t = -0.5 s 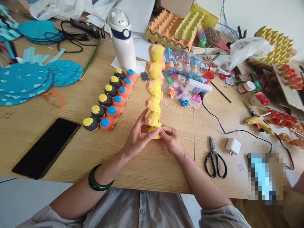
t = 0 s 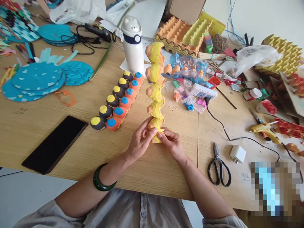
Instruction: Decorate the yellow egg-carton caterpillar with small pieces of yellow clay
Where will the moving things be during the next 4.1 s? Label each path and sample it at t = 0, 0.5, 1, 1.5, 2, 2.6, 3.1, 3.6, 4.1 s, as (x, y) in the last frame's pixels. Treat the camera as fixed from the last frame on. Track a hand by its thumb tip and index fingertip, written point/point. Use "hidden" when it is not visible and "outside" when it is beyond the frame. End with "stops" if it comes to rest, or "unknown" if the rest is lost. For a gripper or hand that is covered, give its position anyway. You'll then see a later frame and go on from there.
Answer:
yellow egg-carton caterpillar: (156, 96) (153, 100) (175, 119) (160, 128) (155, 134) (152, 141) (153, 144) stops
small piece of yellow clay: hidden hidden hidden hidden (172, 124) (168, 125) (169, 132) (166, 131) (162, 126)
left hand: (159, 127)/(160, 116) (158, 126)/(159, 117) (168, 142)/(169, 130) (152, 120)/(158, 114) (157, 122)/(159, 118) (158, 129)/(152, 127) (167, 130)/(168, 131) (163, 129)/(168, 128) (159, 125)/(163, 120)
right hand: (158, 134)/(156, 140) (166, 128)/(161, 135) (176, 125)/(173, 131) (165, 133)/(164, 140) (170, 127)/(169, 121) (168, 127)/(168, 124) (170, 129)/(163, 121) (179, 123)/(168, 119) (184, 120)/(171, 119)

